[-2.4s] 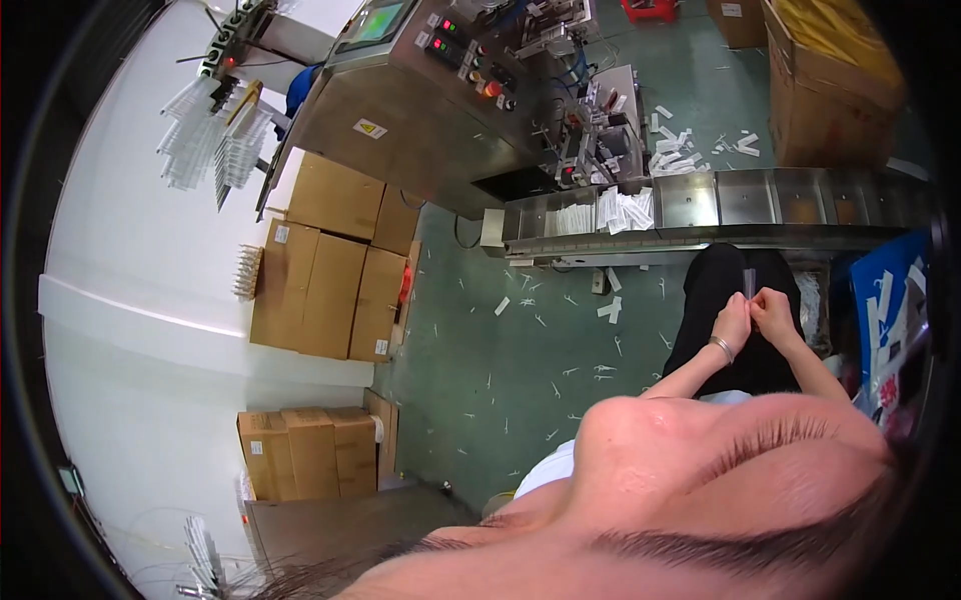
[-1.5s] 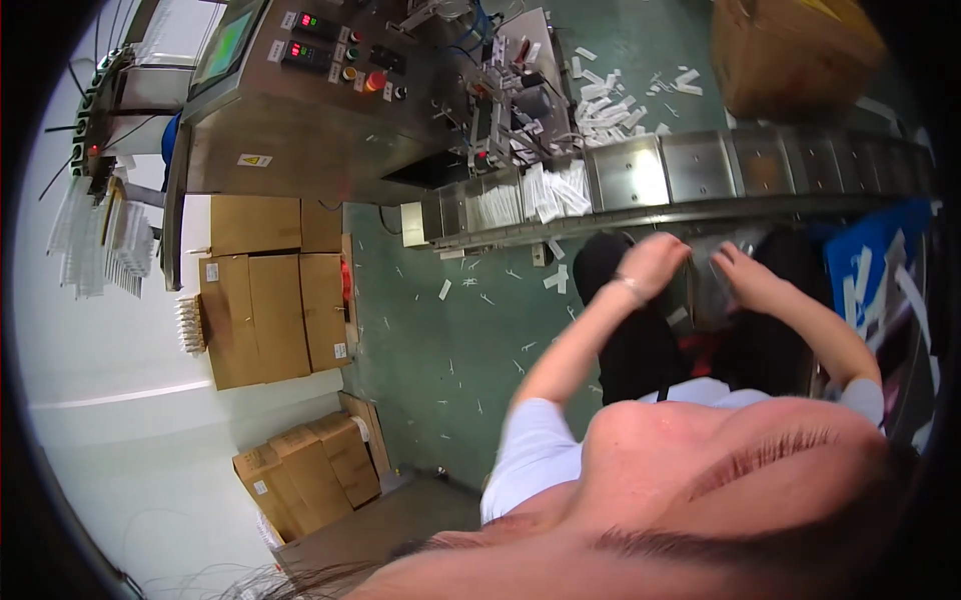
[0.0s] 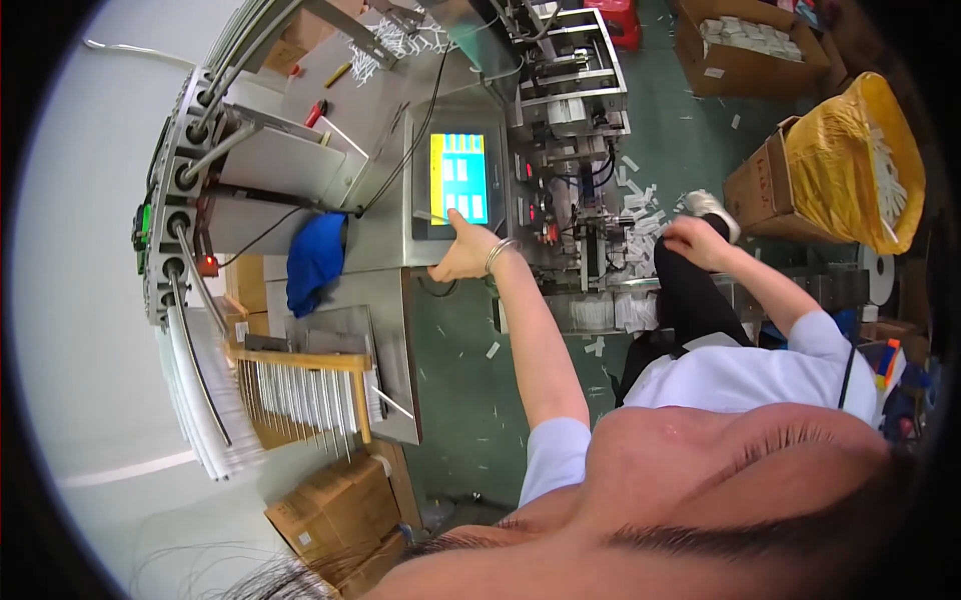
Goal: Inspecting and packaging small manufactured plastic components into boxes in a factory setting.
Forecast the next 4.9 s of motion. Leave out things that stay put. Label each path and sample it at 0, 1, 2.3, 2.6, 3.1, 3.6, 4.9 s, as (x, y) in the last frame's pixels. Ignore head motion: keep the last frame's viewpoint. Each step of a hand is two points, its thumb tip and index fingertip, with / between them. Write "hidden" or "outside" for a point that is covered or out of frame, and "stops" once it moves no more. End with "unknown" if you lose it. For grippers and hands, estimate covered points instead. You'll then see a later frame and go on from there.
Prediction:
left hand: (450, 214)/(435, 269) (429, 263)/(437, 265) (651, 354)/(657, 353) (612, 350)/(615, 345) (612, 325)/(605, 323) (610, 327)/(604, 326) (583, 309)/(588, 300)
right hand: (671, 242)/(671, 235) (537, 149)/(541, 168) (592, 141)/(580, 140) (589, 144)/(581, 139) (586, 143)/(578, 136) (583, 132)/(579, 131) (687, 215)/(674, 221)

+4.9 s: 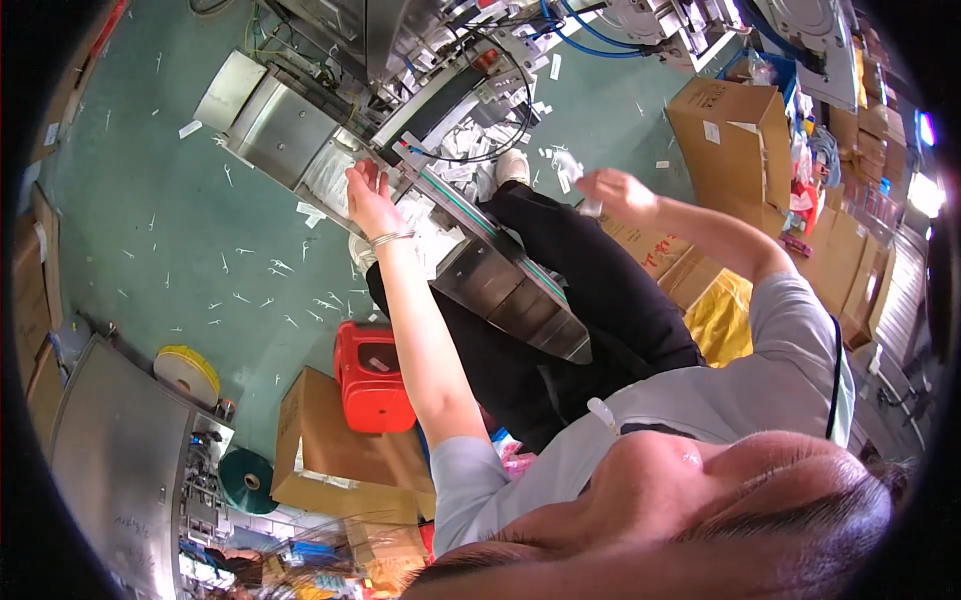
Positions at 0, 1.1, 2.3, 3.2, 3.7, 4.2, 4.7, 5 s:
strip of white sachets: (568, 169) (469, 226) (673, 301) (762, 326) (756, 404) (747, 452) (722, 428) (748, 411)
left hand: (346, 170)/(362, 160) (351, 211)/(347, 215) (656, 300)/(657, 289) (774, 296)/(762, 292) (768, 386)/(761, 387) (768, 426)/(762, 422) (782, 382)/(776, 378) (779, 403)/(773, 393)
right hand: (603, 199)/(586, 187) (505, 191)/(491, 187) (689, 317)/(693, 302) (756, 351)/(758, 345) (758, 407)/(754, 405) (749, 449)/(745, 446) (748, 435)/(746, 432) (764, 407)/(758, 397)

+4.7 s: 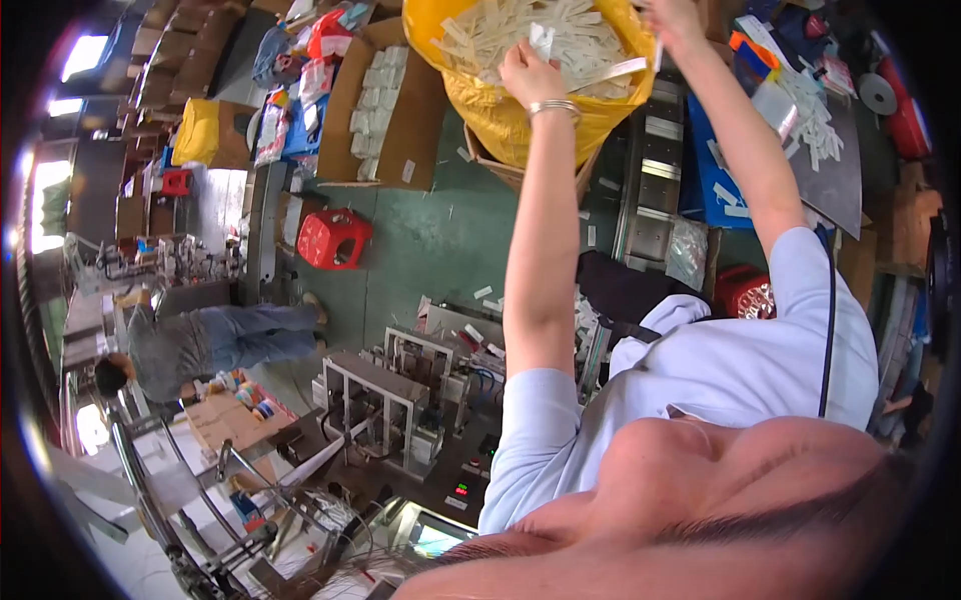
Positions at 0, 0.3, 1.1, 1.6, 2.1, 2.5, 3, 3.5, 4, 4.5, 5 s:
strip of white sachets: (656, 45) (609, 41) (570, 50) (578, 60) (575, 64) (583, 62) (621, 31) (635, 21) (617, 28) (594, 37) (574, 59)
small white plastic picks: hidden hidden (537, 100) (535, 95) (525, 103) (540, 101) (544, 88) (548, 77) (553, 60) (521, 60) (512, 70)
left hand: (531, 36)/(534, 37) (557, 22)/(551, 16) (567, 84)/(567, 85) (564, 80)/(564, 83) (545, 79)/(567, 86) (571, 80)/(575, 84) (516, 87)/(520, 90) (578, 55)/(578, 60) (583, 38)/(583, 48) (526, 46)/(523, 52) (548, 44)/(550, 60)
right hand: outside (583, 22)/(579, 30) outside (571, 44)/(568, 48) (568, 37)/(573, 42) (576, 43)/(580, 47) (631, 18)/(631, 19) (625, 11)/(620, 15) (600, 36)/(594, 39) (578, 49)/(581, 52) (595, 52)/(584, 61)

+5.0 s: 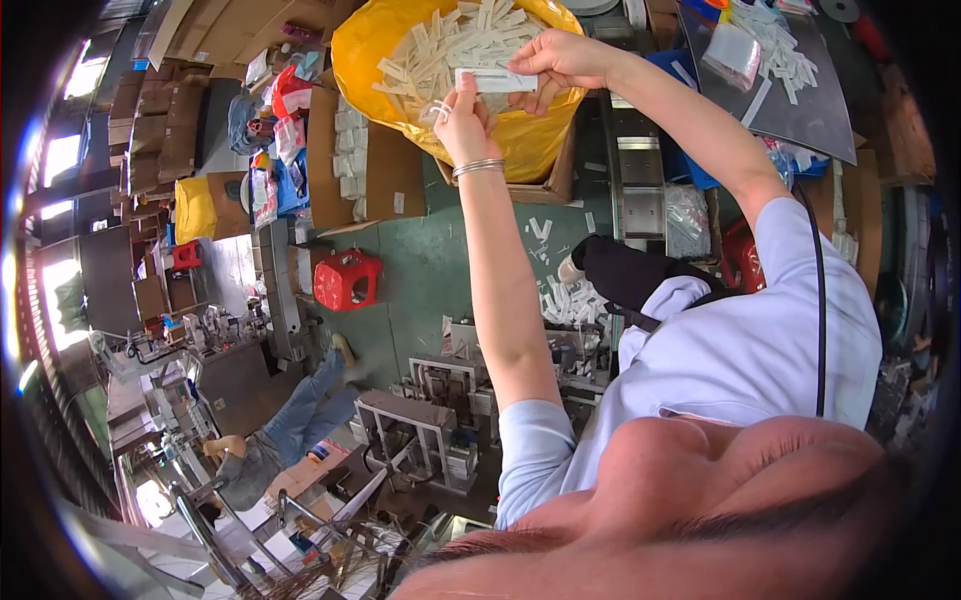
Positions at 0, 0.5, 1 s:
strip of white sachets: (497, 79) (504, 93) (601, 278)
small white plastic picks: (440, 111) (454, 132) hidden
left hand: (466, 73)/(474, 89) (475, 90)/(489, 98) (600, 274)/(605, 279)
right hand: (514, 66)/(509, 77) (535, 96)/(534, 99) (623, 283)/(619, 279)

